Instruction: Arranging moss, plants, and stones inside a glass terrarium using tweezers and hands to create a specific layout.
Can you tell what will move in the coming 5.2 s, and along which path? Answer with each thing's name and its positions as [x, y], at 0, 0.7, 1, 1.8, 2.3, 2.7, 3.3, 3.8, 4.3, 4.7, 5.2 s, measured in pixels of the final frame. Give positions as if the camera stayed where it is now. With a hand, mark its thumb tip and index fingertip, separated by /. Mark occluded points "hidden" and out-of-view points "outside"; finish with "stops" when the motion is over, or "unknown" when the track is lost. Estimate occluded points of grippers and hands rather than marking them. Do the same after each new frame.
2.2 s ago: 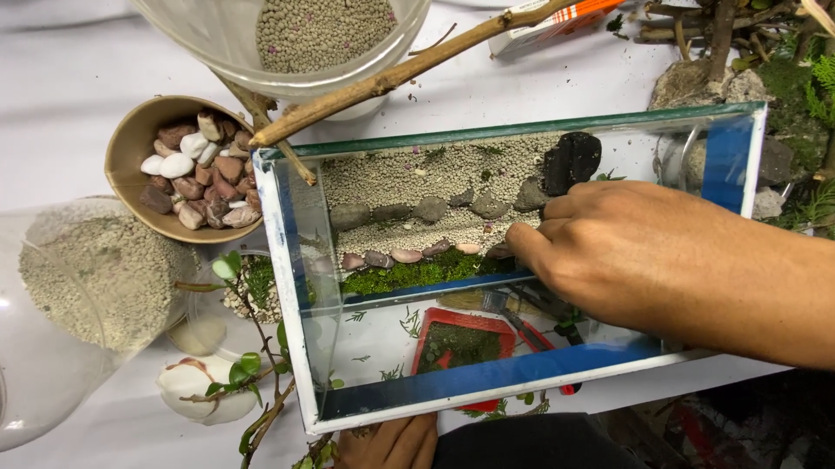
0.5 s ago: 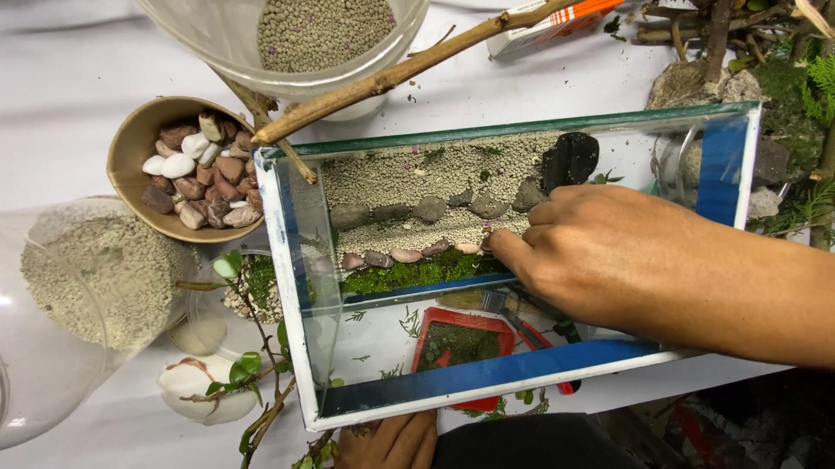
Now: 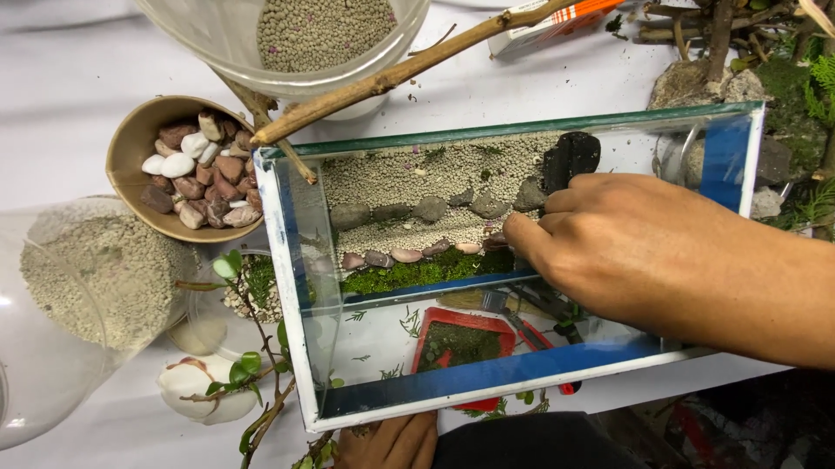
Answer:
metal tweezers: hidden [627, 281] [616, 450] [498, 403] [494, 401] [500, 393] [542, 426] [743, 341] [648, 272] [598, 269] [560, 265]
strip of green moss: [463, 339] [463, 339] [463, 339] [463, 339] [463, 339] [480, 338] [478, 358] [595, 278] [556, 225] [542, 241] [544, 258]
right hand: [579, 246]/[541, 243] [669, 328]/[668, 271] outside/[626, 450] [508, 422]/[516, 412] [513, 426]/[512, 415] [518, 420]/[519, 405] [557, 442]/[558, 425] [802, 370]/[780, 332] [666, 289]/[655, 269] [623, 291]/[626, 269] [623, 301]/[679, 305]

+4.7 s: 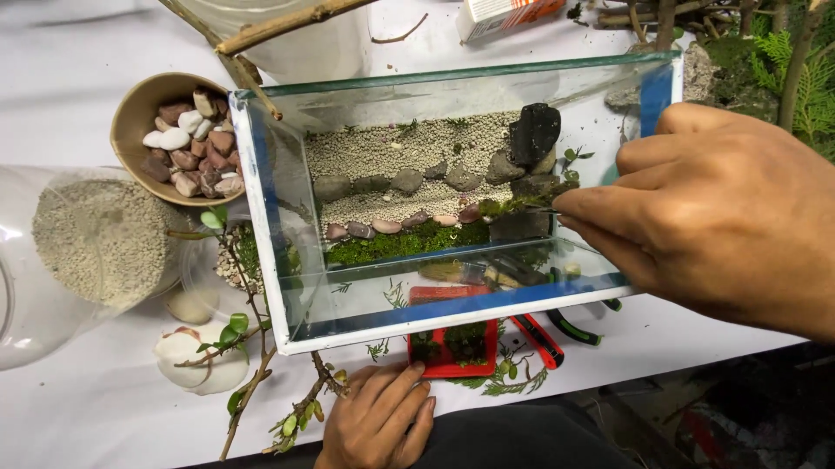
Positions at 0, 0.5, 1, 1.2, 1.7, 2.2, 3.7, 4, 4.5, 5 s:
metal tweezers: [545, 206] [512, 207] [482, 208] [483, 215] [495, 209] [496, 208] hidden hidden hidden hidden
strip of green moss: [511, 206] [513, 221] [489, 227] [490, 229] [503, 228] [502, 228] hidden hidden hidden hidden
right hand: [567, 223]/[571, 205] [569, 235]/[621, 237] [522, 204]/[541, 223] [512, 212]/[530, 223] [529, 208]/[541, 215] [537, 202]/[560, 217] [475, 212]/[530, 223] [476, 205]/[526, 208] [465, 235]/[525, 240] [474, 210]/[528, 219]

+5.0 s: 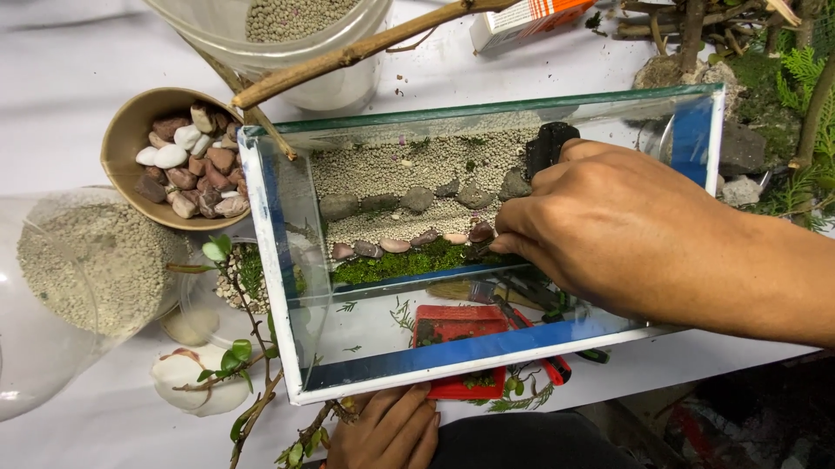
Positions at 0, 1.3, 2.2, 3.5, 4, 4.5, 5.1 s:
right hand: [495, 240]/[551, 250] [373, 310]/[365, 283] [366, 286]/[396, 278] [372, 273]/[397, 273] [369, 271]/[398, 271] [366, 277]/[387, 278] [362, 284]/[394, 282]

